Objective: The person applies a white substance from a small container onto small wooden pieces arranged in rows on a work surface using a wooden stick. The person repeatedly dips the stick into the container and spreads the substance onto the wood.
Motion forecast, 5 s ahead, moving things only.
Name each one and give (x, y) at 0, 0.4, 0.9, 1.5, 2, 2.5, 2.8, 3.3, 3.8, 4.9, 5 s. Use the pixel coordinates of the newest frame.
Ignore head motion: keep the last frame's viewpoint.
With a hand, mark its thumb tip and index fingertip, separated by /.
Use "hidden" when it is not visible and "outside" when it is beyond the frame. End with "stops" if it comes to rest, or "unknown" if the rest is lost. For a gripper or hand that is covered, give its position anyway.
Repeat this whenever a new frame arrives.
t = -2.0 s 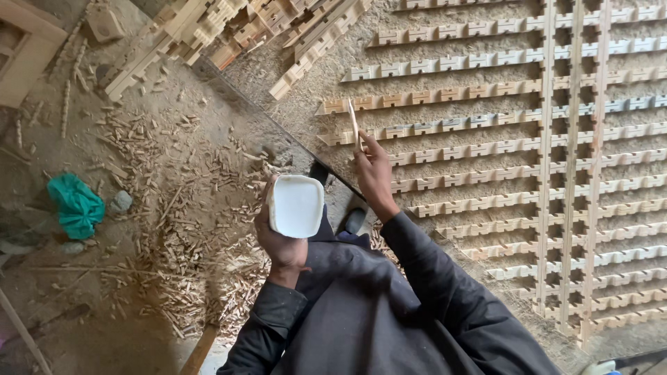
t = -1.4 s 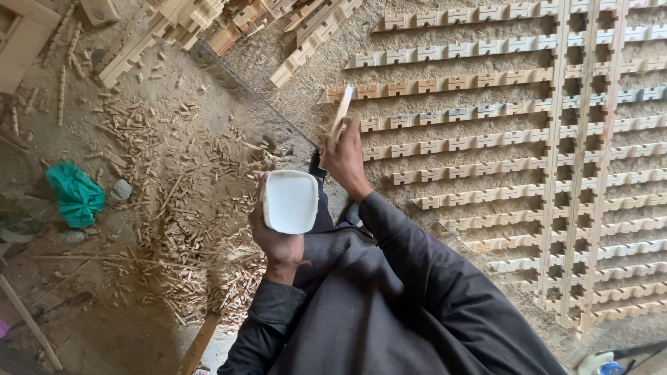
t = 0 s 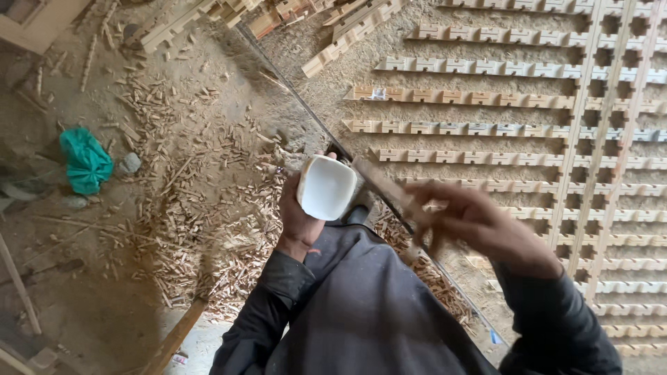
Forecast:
small white plastic container: (327, 187) (343, 201) (338, 203) (297, 204) (305, 204) (306, 204) (307, 203) (304, 204) (304, 206) (311, 207) (312, 205)
flat wooden applicator stick: (396, 196) (370, 242) (382, 250) (398, 138) (396, 133) (399, 132) (399, 134) (377, 149) (365, 170) (406, 169) (410, 166)
left hand: (297, 173)/(318, 151) (319, 179)/(344, 159) (313, 182)/(339, 162) (268, 189)/(294, 166) (279, 189)/(302, 166) (279, 188)/(304, 166) (280, 190)/(304, 166) (279, 189)/(302, 166) (280, 190)/(304, 168) (286, 191)/(309, 169) (286, 190)/(309, 168)
right hand: (425, 219)/(395, 206) (369, 243)/(351, 225) (397, 247)/(370, 240) (423, 155)/(408, 142) (430, 145)/(405, 135) (439, 139)/(415, 135) (413, 156)/(404, 135) (371, 176)/(376, 156) (363, 189)/(369, 161) (439, 185)/(411, 171) (444, 187)/(417, 173)

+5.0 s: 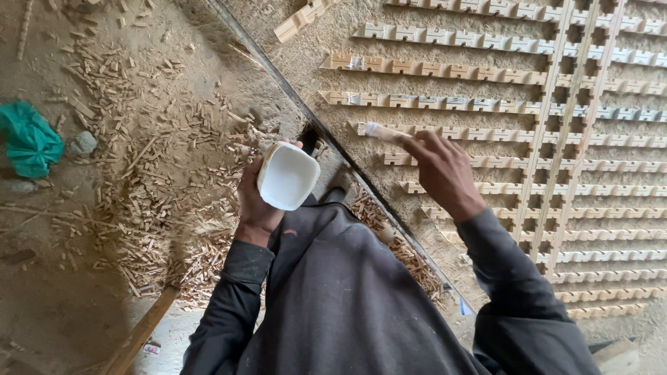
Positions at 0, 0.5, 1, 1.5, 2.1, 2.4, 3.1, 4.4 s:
small white plastic container: (289, 176) (313, 177) (326, 188) (297, 181) (283, 179) (280, 177) (282, 169) (299, 173)
flat wooden applicator stick: (391, 135) (344, 222) (363, 234) (406, 81) (412, 30) (412, 30) (405, 41) (401, 130)
left hand: (260, 159)/(284, 136) (288, 153)/(312, 135) (315, 158)/(331, 156) (274, 160)/(301, 144) (260, 155)/(290, 143) (254, 153)/(286, 143) (255, 147)/(286, 136) (276, 151)/(303, 134)
right hand: (425, 157)/(398, 142) (346, 226)/(327, 206) (371, 231)/(344, 222) (413, 111)/(411, 81) (444, 33)/(427, 24) (436, 28)/(421, 23) (419, 68)/(409, 52) (410, 142)/(400, 118)

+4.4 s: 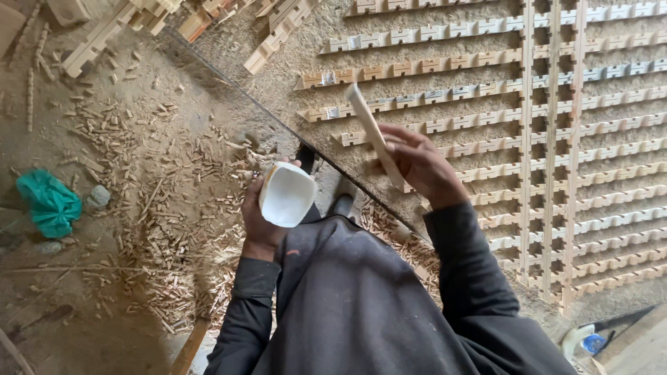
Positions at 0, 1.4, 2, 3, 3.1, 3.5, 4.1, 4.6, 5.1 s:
small white plastic container: (288, 195) (280, 197) (285, 199) (291, 197) (294, 194) (313, 198) (304, 203) (291, 203) (295, 204)
flat wooden applicator stick: (376, 136) (379, 121) (361, 131) (406, 126) (393, 143) (349, 253) (385, 207) (372, 158) (366, 159)
left hand: (262, 179)/(285, 157) (256, 177)/(276, 164) (259, 183)/(282, 163) (266, 181)/(291, 160) (268, 178)/(294, 158) (288, 180)/(312, 161) (278, 185)/(304, 166) (267, 187)/(292, 167) (271, 186)/(297, 166)
right hand: (387, 147)/(373, 124) (380, 149)/(377, 128) (352, 154)/(359, 139) (412, 156)/(407, 139) (392, 175)/(394, 162) (348, 260)/(338, 244) (401, 216)/(379, 203) (372, 184)/(372, 167) (361, 193)/(367, 182)

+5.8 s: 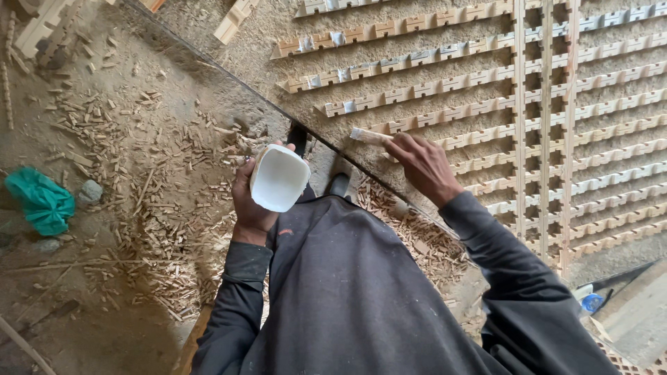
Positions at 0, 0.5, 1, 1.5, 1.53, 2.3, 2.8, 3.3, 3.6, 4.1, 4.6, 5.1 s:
small white plastic container: (280, 178) (286, 170) (293, 134) (329, 128) (332, 131) (270, 147) (255, 142) (255, 147) (254, 148) (258, 148) (269, 138) (294, 143)
flat wooden applicator stick: (375, 139) (380, 119) (323, 159) (357, 152) (364, 156) outside outside outside (374, 6) (366, 18) (370, 88) (319, 173)
left hand: (252, 162)/(277, 140) (260, 152)/(286, 134) (266, 107)/(298, 96) (317, 100)/(347, 96) (319, 100)/(349, 95) (243, 123)/(272, 103) (226, 117)/(254, 98) (225, 125)/(253, 103) (224, 127)/(251, 104) (227, 125)/(256, 102) (237, 117)/(267, 99) (270, 120)/(299, 103)
right hand: (406, 155)/(387, 143) (410, 136)/(390, 124) (321, 162)/(313, 155) (357, 146)/(340, 147) (366, 147)/(346, 149) (367, 8)/outside (363, 8)/outside (371, 17)/(366, 2) (378, 34)/(372, 23) (365, 55)/(365, 40) (376, 86)/(361, 84) (317, 177)/(308, 171)

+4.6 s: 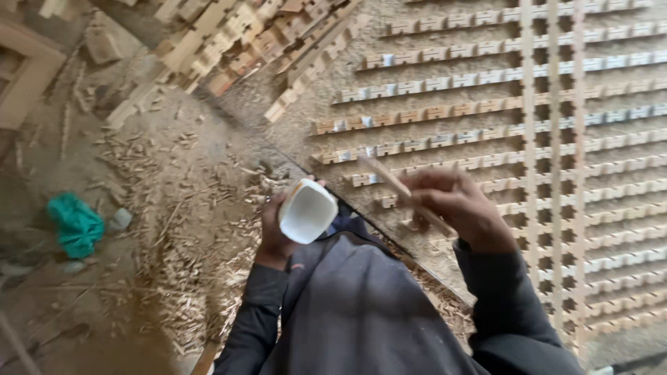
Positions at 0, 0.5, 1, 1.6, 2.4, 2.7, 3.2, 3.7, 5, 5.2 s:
small white plastic container: (308, 210) (331, 218) (325, 218) (311, 218) (310, 219) (310, 222) (312, 222) (319, 226) (330, 224) (326, 224)
flat wooden applicator stick: (406, 195) (357, 259) (402, 231) (406, 137) (407, 148) (414, 167) (403, 166) (416, 178) (431, 229) (424, 212)
left hand: (284, 192)/(310, 176) (314, 199)/(338, 183) (305, 198)/(331, 183) (291, 198)/(315, 184) (290, 199)/(315, 184) (290, 200)/(314, 186) (294, 201)/(317, 186) (301, 205)/(326, 190) (315, 204)/(339, 190) (311, 204)/(334, 191)
right hand: (413, 196)/(398, 188) (357, 265)/(347, 254) (412, 233)/(390, 226) (407, 160)/(404, 145) (406, 172)/(405, 157) (415, 192)/(414, 176) (398, 193)/(401, 180) (414, 206)/(412, 192) (439, 239)/(423, 222) (427, 221)/(426, 204)

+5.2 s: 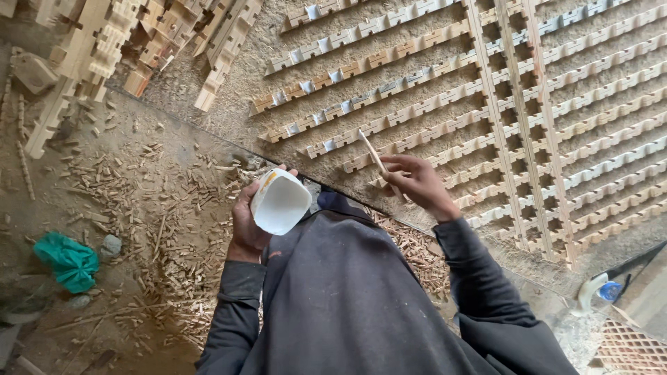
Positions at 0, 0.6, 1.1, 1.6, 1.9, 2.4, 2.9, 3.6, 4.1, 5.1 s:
small white plastic container: (281, 202) (286, 207) (288, 205) (295, 212) (301, 219) (311, 242) (310, 240) (321, 191) (355, 180) (308, 121)
flat wooden applicator stick: (380, 166) (363, 164) (376, 184) (366, 199) (385, 173) (394, 173) (390, 163) (392, 231) (364, 193) outside
left hand: (258, 185)/(282, 166) (261, 188)/(287, 169) (264, 187)/(290, 168) (272, 193)/(297, 174) (280, 203)/(302, 183) (287, 226)/(305, 205) (283, 231)/(300, 205) (293, 176)/(317, 156) (348, 153)/(359, 159) (282, 95)/(305, 89)
right hand: (384, 174)/(382, 157) (365, 184)/(363, 165) (378, 208)/(380, 185) (361, 218)/(367, 199) (396, 200)/(390, 187) (410, 192)/(401, 175) (410, 169)/(399, 165) (406, 242)/(381, 222) (397, 197)/(375, 196) outside

